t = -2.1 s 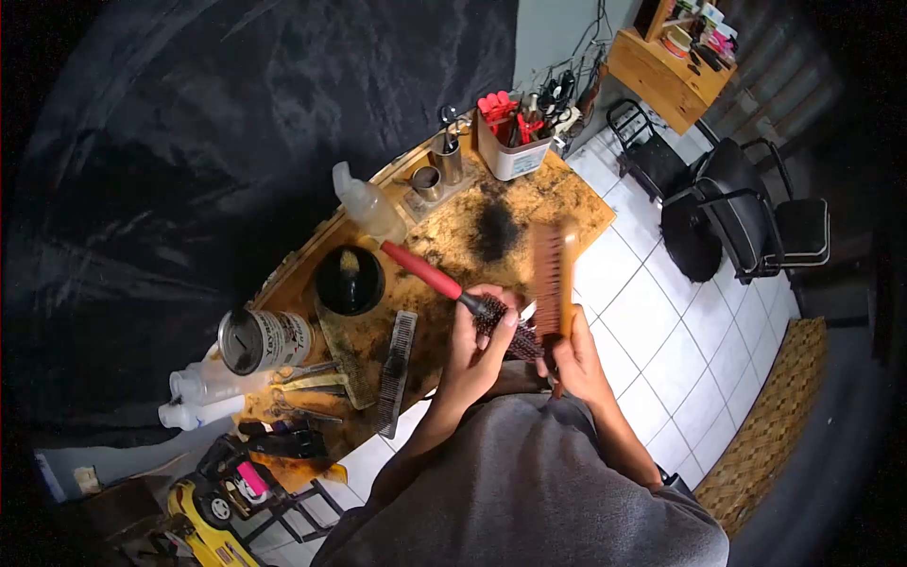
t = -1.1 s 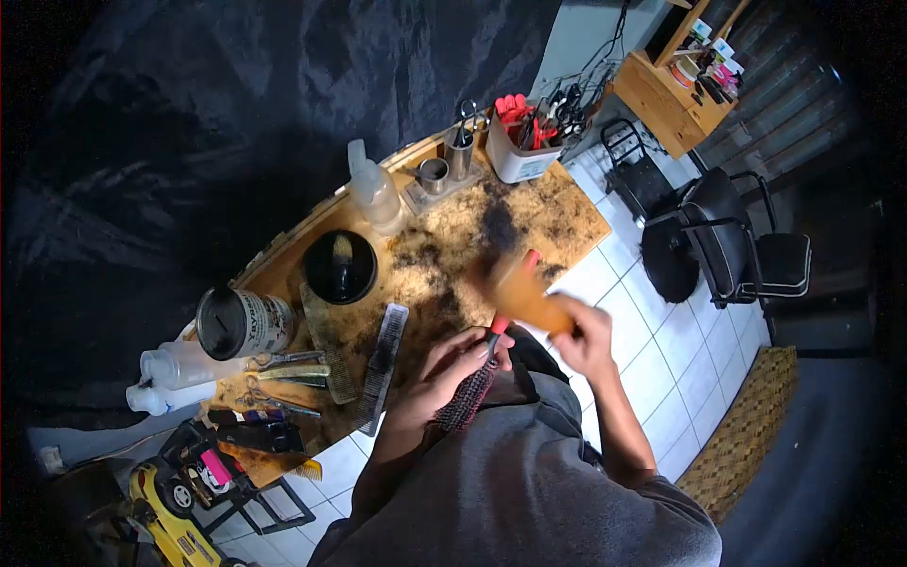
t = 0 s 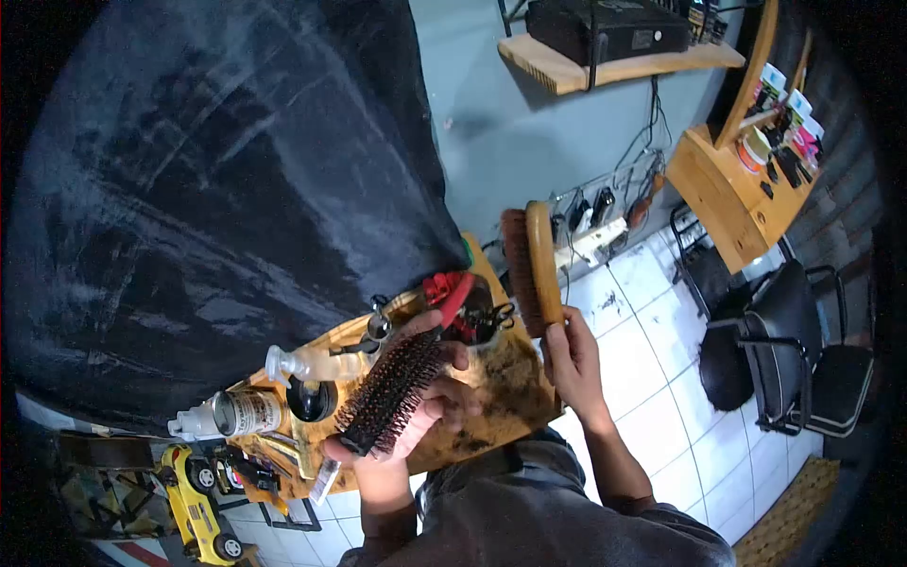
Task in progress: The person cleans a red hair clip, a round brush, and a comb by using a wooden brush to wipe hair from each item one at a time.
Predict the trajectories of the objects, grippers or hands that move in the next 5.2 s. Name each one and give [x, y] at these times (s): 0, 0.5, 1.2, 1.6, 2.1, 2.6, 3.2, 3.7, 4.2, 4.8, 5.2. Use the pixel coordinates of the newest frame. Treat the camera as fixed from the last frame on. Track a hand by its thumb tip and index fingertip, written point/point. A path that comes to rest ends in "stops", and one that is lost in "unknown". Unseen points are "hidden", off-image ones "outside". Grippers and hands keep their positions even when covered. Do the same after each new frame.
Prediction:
round hairbrush with red handle: [411, 361] [420, 307] [484, 300] [491, 281] stops
wooden cleaning brush: [537, 281] [515, 258] [492, 253] [551, 253] [458, 373] [331, 448] [321, 437] [338, 434] [363, 471] [396, 430] [393, 439]
white comb: [329, 473] [329, 473] [329, 473] [329, 473] [329, 473] [329, 473] [329, 473] [344, 473] [352, 465] [355, 463] [351, 471]
left hand: [313, 430]/[431, 317] [310, 307]/[447, 275] [373, 246]/[439, 263] [387, 300]/[422, 286] [383, 439]/[384, 428] [317, 497]/[321, 490] [310, 503]/[311, 505] [309, 498]/[315, 502] stops
right hand: [551, 328]/[543, 319] [533, 293]/[523, 293] [516, 292]/[510, 285] [558, 302]/[549, 294] [461, 431]/[473, 396] [340, 474]/[351, 464] [323, 457]/[343, 455] [340, 460]/[354, 455] [381, 498]/[387, 474] [406, 465]/[417, 442] [410, 478]/[421, 455]

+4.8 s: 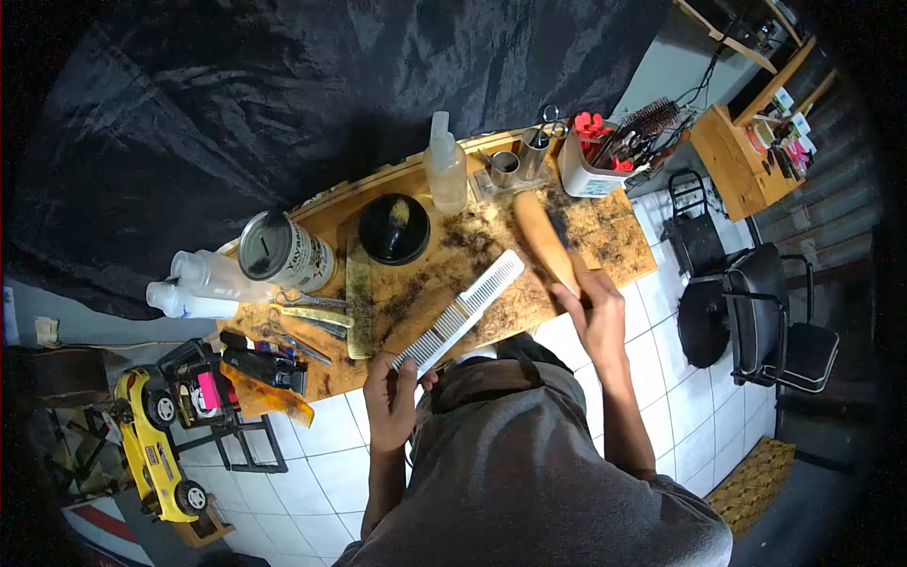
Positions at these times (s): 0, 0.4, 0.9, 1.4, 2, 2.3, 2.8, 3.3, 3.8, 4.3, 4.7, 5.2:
wooden cleaning brush: [547, 248] [532, 266] [632, 281] [654, 300] [526, 317] [514, 295] [478, 343] [453, 400] [482, 370] [541, 308] [561, 308] [594, 270]
white comb: [461, 313] [463, 319] [511, 321] [535, 276] [499, 298] [474, 312] [449, 330] [454, 320] [484, 322] [506, 303] [533, 284] [540, 259]
left hand: [411, 363]/[418, 356] [420, 357]/[423, 358] [466, 312]/[459, 326] [553, 318]/[554, 286] [469, 312]/[496, 327] [471, 339]/[480, 341] [412, 353]/[445, 357] [427, 358]/[448, 352] [444, 365]/[459, 339] [503, 345]/[508, 297] [530, 320]/[535, 274] [541, 266]/[537, 245]
right hand: [556, 292]/[569, 263] [552, 313]/[563, 285] [597, 314]/[606, 303] [609, 311]/[614, 312] [556, 355]/[554, 328] [545, 343]/[546, 302] [499, 386]/[507, 354] [484, 413]/[501, 388] [516, 387]/[528, 362] [566, 335]/[576, 321] [592, 329]/[596, 314] [614, 303]/[613, 293]

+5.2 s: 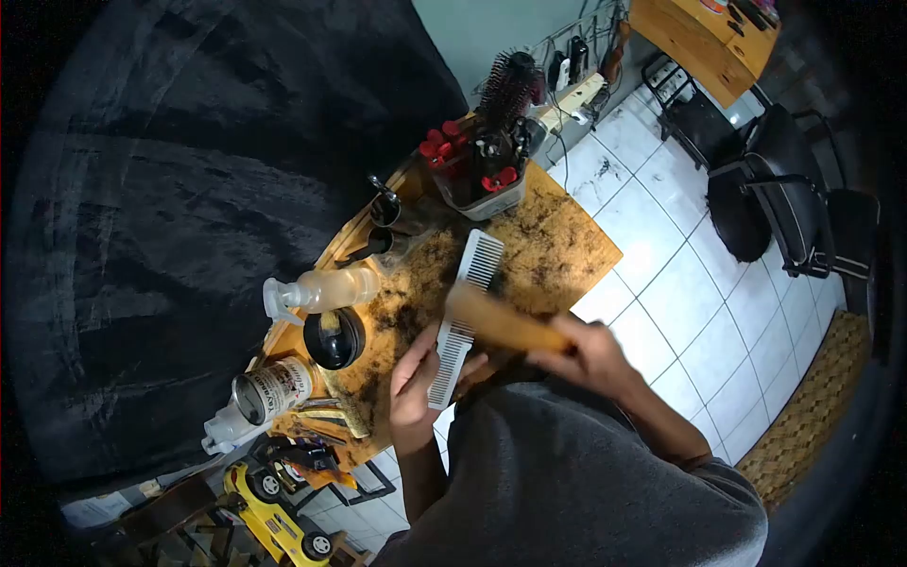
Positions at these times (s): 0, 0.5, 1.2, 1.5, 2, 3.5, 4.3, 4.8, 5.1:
wooden cleaning brush: [510, 326] [482, 334] [479, 354] [452, 380] [464, 382] [450, 398] [505, 263] [495, 276] [451, 414]
white comb: [462, 318] [430, 314] [405, 325] [410, 337] [410, 328] [403, 321] [411, 337] [412, 342] [396, 331]
left hand: [437, 357]/[442, 317] [402, 357]/[410, 321] [346, 347]/[396, 316] [351, 350]/[406, 321] [344, 336]/[401, 316] [338, 335]/[395, 327] [342, 345]/[410, 333] [345, 346]/[412, 335] [334, 346]/[402, 327]
right hand: [538, 364]/[547, 338] [524, 359]/[527, 331] [523, 385]/[507, 354] [494, 408]/[482, 379] [508, 411]/[489, 378] [500, 416]/[474, 382] [523, 335]/[521, 291] [513, 352]/[513, 303] [498, 421]/[474, 392]

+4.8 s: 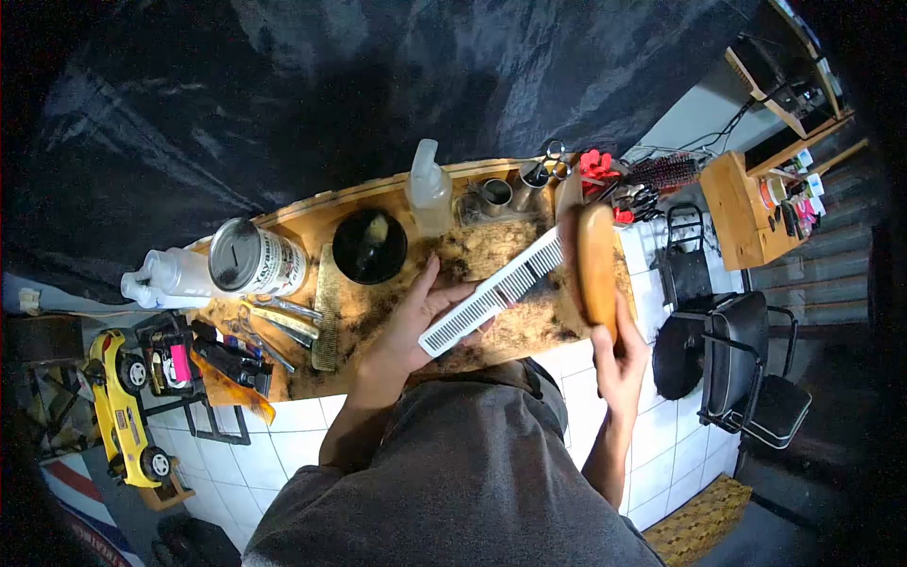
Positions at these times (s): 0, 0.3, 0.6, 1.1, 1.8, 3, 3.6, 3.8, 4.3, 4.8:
wooden cleaning brush: [595, 276] [480, 378] [613, 295] [601, 266] [494, 379] [596, 279] [544, 308] [487, 386] [477, 403] [455, 403]
white comb: [499, 291] [493, 272] [509, 284] [512, 294] [470, 262] [498, 295] [494, 291] [486, 277] [481, 299] [423, 310]
left hand: [427, 258]/[494, 285] [422, 251]/[489, 274] [489, 304]/[498, 267] [493, 315]/[519, 300] [454, 279]/[483, 255] [478, 292]/[513, 284] [478, 279]/[509, 271] [466, 269]/[500, 262] [470, 275]/[504, 278] [411, 285]/[450, 290]
right hand: [579, 340]/[592, 304] [526, 400]/[517, 364] [599, 350]/[610, 313] [595, 319]/[608, 286] [541, 401]/[530, 362] [596, 342]/[607, 305] [562, 358]/[563, 320] [536, 407]/[525, 365] [524, 417]/[511, 379] [498, 423]/[487, 388]

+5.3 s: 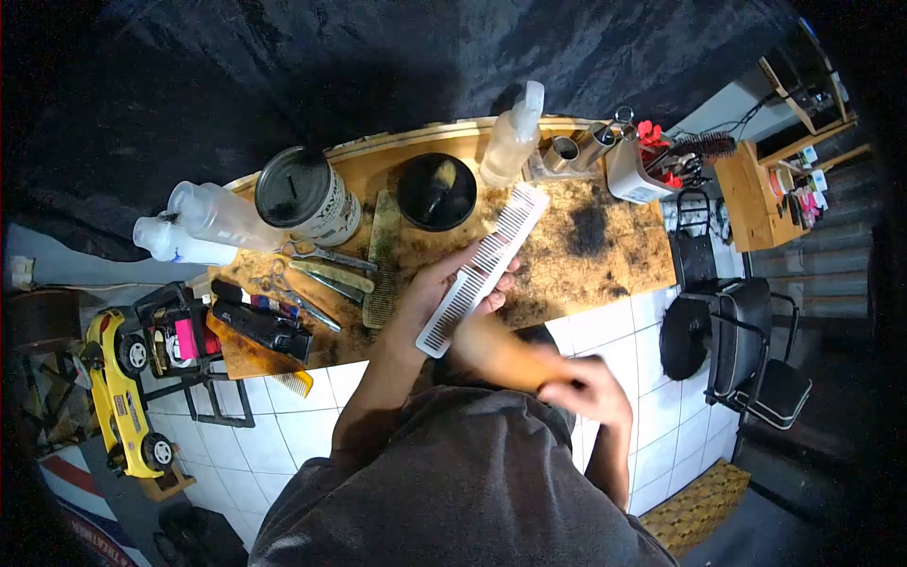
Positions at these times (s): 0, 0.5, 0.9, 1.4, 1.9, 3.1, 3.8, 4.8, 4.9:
wooden cleaning brush: [510, 360] [576, 306] [544, 374] [573, 345] [681, 245] [642, 235] [658, 221] [603, 267] [634, 251]
white comb: [483, 269] [514, 281] [554, 261] [594, 242] [626, 287] [584, 221] [601, 247] [551, 223] [558, 243]
left hand: [473, 242]/[510, 247] [505, 255]/[538, 273] [551, 235]/[579, 252] [594, 231]/[604, 235] [614, 275]/[625, 257] [566, 214]/[569, 198] [586, 237]/[591, 220] [534, 220]/[548, 195] [545, 237]/[555, 218]
right hand: [546, 391]/[540, 354] [592, 355]/[595, 322] [583, 396]/[578, 359] [606, 375]/[602, 337] [662, 275]/[669, 264] [634, 286]/[669, 248] [637, 280]/[668, 244] [594, 315]/[629, 272] [612, 304]/[647, 261]

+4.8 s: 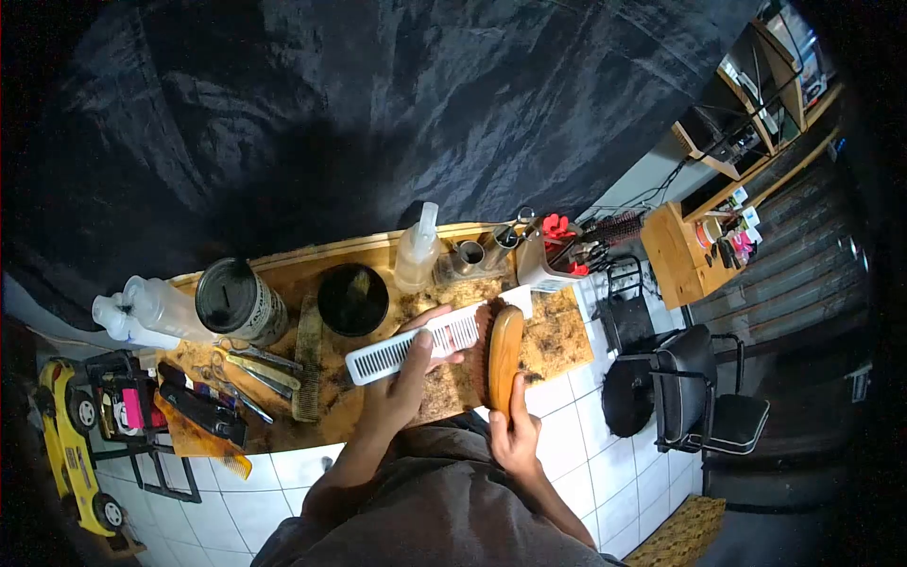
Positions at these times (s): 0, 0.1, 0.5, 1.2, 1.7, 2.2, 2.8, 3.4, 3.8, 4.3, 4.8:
wooden cleaning brush: [503, 363] [533, 345] [516, 350] [496, 349] [499, 357] [545, 347] [576, 305] [546, 324] [556, 304] [531, 318] [541, 314]
white comb: [442, 335] [451, 350] [452, 340] [469, 337] [468, 326] [486, 336] [504, 339] [490, 289] [495, 292] [480, 269] [487, 279]
left hand: [424, 335]/[442, 308] [436, 348]/[452, 326] [439, 341]/[460, 315] [452, 335]/[469, 309] [449, 325]/[471, 303] [468, 330]/[488, 308] [478, 330]/[495, 309] [464, 288]/[484, 270] [474, 288]/[493, 270] [458, 269]/[478, 255] [472, 273]/[483, 256]
right hand: [499, 405]/[528, 366] [514, 394]/[545, 353] [501, 400]/[532, 358] [489, 398]/[518, 354] [501, 405]/[528, 362] [536, 393]/[573, 353] [554, 365]/[589, 327] [538, 367]/[572, 332] [540, 352]/[575, 318] [523, 362]/[558, 326] [528, 359]/[563, 322]

